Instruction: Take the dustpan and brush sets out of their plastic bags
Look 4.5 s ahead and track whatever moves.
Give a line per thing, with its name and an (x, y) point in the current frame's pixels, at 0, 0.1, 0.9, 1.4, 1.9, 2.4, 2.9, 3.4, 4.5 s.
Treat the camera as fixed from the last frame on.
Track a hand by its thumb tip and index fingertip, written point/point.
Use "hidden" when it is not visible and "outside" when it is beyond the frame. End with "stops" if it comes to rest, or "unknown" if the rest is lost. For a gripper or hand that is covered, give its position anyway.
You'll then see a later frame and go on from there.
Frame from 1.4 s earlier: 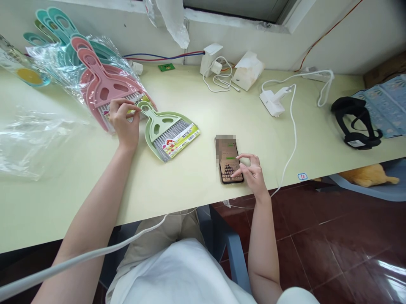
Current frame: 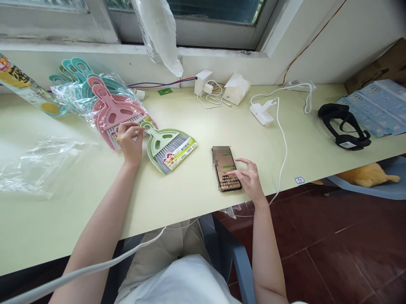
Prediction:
right hand: (236, 172)/(228, 173) (235, 172)/(227, 173) (245, 166)/(236, 168) (245, 167)/(236, 168) (240, 171)/(232, 179) (234, 174)/(227, 178) (229, 178)/(223, 179) (237, 173)/(230, 179) (232, 176)/(225, 176)

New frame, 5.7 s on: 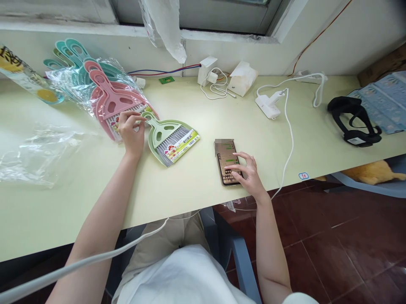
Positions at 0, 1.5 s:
right hand: (231, 172)/(225, 170) (249, 162)/(238, 164)

